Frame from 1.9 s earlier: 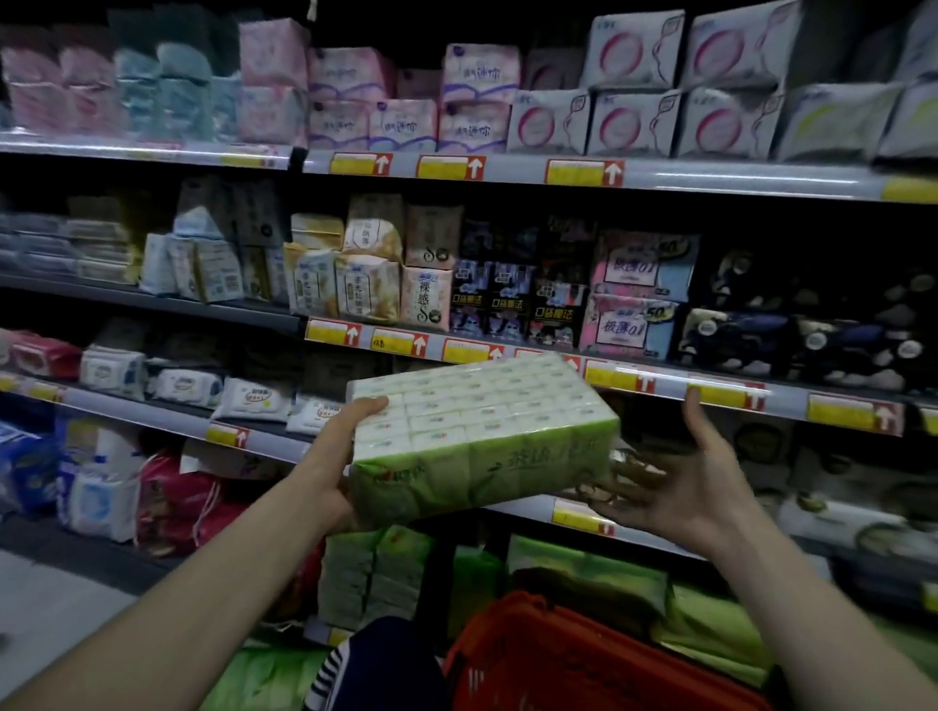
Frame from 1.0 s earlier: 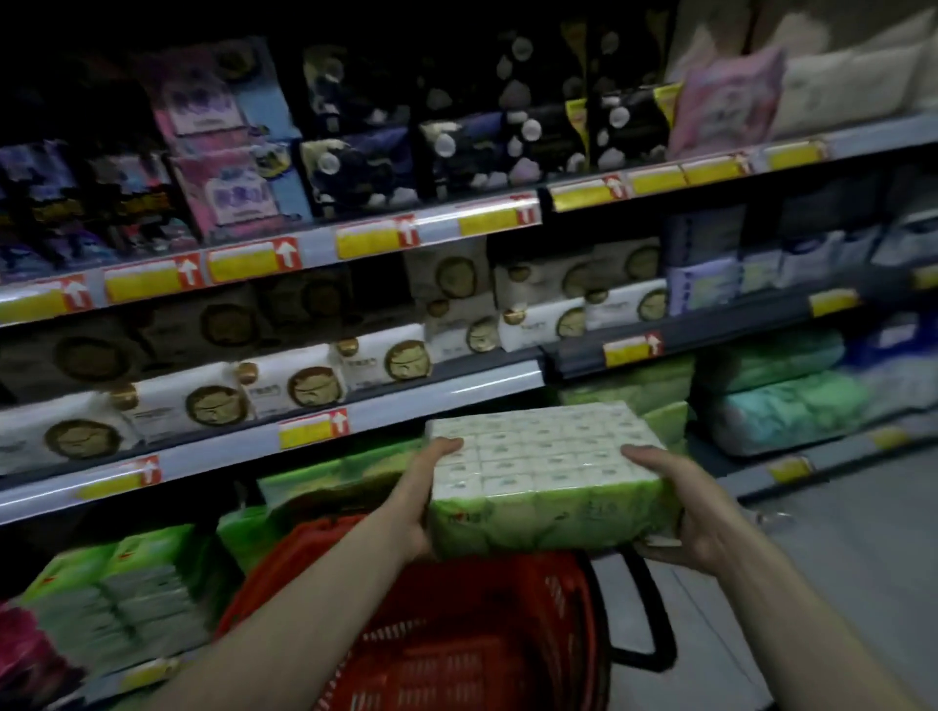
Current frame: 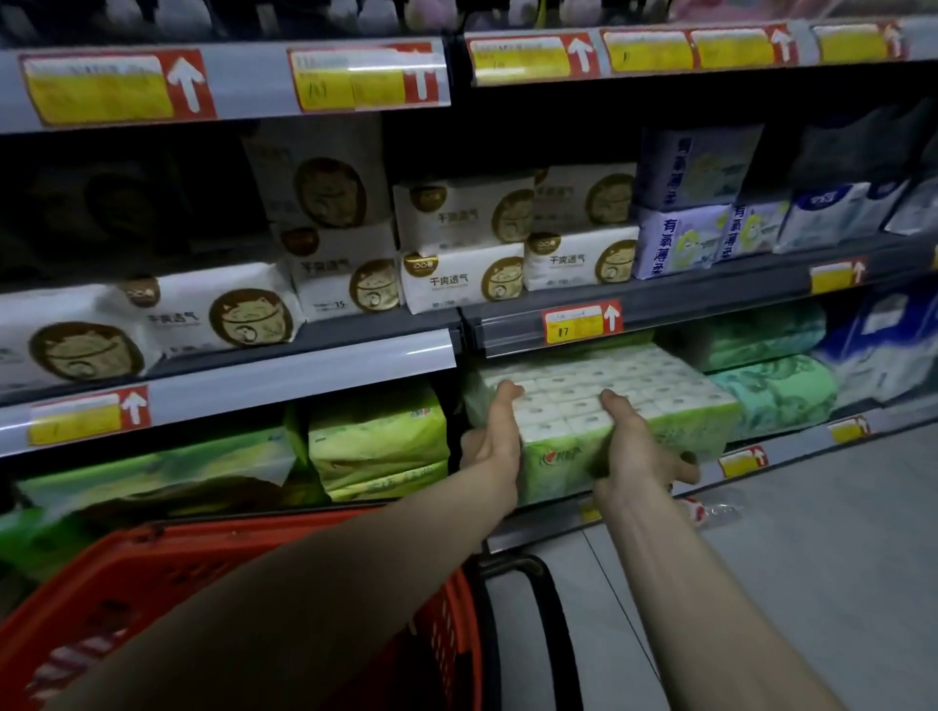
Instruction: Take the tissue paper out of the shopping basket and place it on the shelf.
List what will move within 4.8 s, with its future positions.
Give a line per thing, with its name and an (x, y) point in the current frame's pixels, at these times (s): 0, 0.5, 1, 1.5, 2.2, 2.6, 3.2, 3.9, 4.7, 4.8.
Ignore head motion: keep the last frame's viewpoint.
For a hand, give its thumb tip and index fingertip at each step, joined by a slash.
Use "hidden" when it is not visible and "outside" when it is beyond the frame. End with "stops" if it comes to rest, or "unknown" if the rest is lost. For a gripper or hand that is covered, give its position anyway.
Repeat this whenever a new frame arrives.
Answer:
large green and white tissue multipack: (608, 410) (587, 395) (567, 395) (559, 391) (545, 373) (549, 378) (441, 435) hidden hidden hidden
left hand: (529, 382)/(515, 425) (515, 368)/(517, 405) (486, 447)/(517, 452) (485, 445)/(503, 443) (462, 420)/(483, 413) (451, 423)/(479, 423) outside/(47, 512) outside outside outside
right hand: (601, 390)/(652, 445) (590, 381)/(656, 427) (623, 394)/(620, 409) (592, 436)/(596, 407) (554, 418)/(573, 378) (563, 404)/(572, 387) (140, 445)/(120, 462) outside outside outside

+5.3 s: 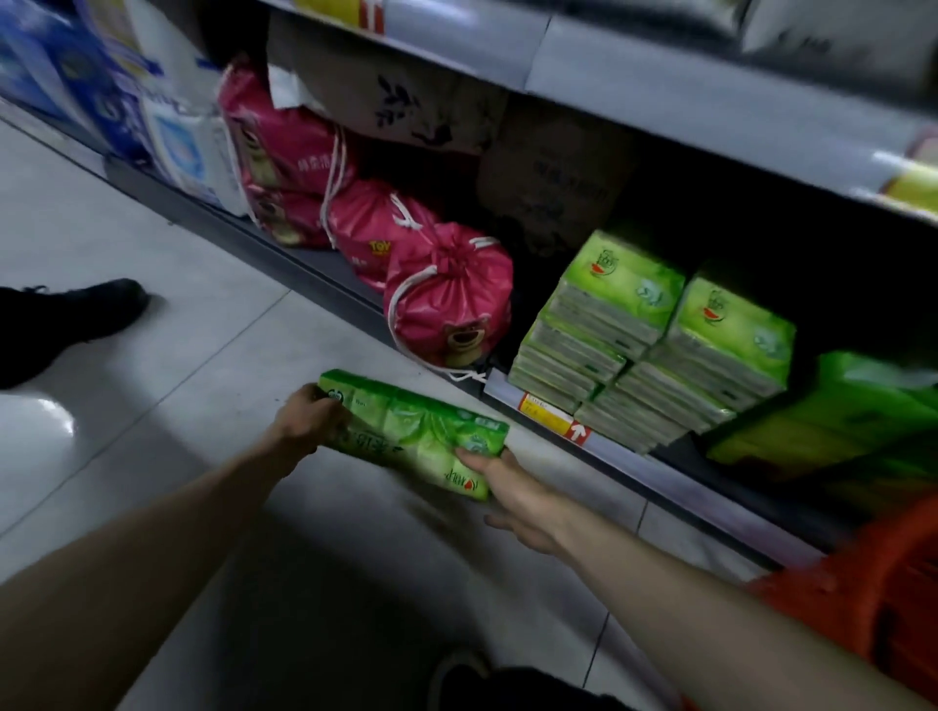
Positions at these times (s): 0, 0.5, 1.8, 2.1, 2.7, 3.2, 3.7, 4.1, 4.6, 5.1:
slim green pocket tissue pack: (412, 434) (501, 396) (802, 398) (791, 382) (757, 321) (746, 302) (734, 304) stops
left hand: (338, 410)/(344, 403) (372, 310)/(357, 280) (846, 417)/(748, 387) (772, 531)/(739, 367) (716, 359)/(685, 323) (723, 333)/(670, 289) (540, 327)/(522, 317) (556, 337)/(541, 304) (515, 310)/(575, 326) (524, 324)/(579, 326)
right hand: (451, 442)/(482, 443) (669, 477)/(667, 417) (850, 418)/(767, 437) (767, 545)/(787, 399) (768, 387)/(844, 337) (763, 356)/(841, 309) (704, 429)/(747, 383) (674, 437)/(706, 364) (645, 449)/(661, 438) (648, 460)/(650, 425)

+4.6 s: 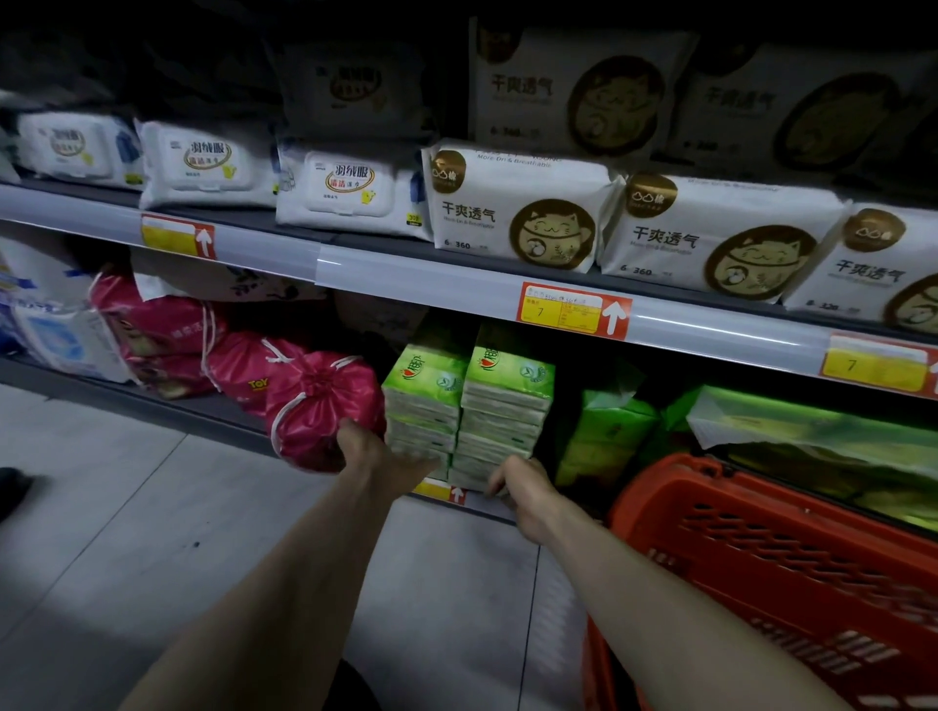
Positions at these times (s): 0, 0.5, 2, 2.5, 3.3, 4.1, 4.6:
left hand: (366, 413)/(420, 411) (376, 421)/(422, 411) (583, 458)/(587, 458) (690, 406)/(678, 443) (679, 369)/(692, 392) outside outside
right hand: (486, 495)/(493, 483) (486, 503)/(498, 473) (605, 501)/(609, 462) (737, 523)/(737, 509) (883, 429)/(843, 447) outside/(937, 486) outside

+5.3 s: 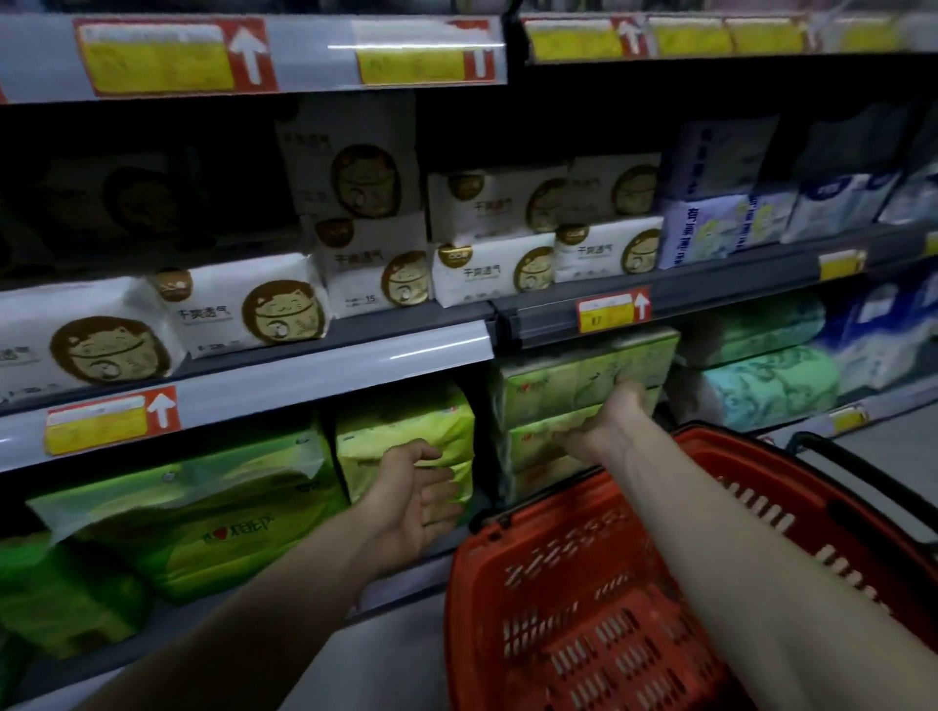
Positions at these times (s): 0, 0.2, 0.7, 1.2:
large green and white tissue multipack: (586, 375) (580, 376) (568, 375) (564, 380)
left hand: (452, 453)/(461, 479) (503, 419)/(504, 444) (522, 405)/(527, 404) (529, 418)/(530, 414)
right hand: (612, 377)/(565, 381) (626, 372)/(575, 379) (621, 358)/(554, 383) (585, 376)/(565, 415)

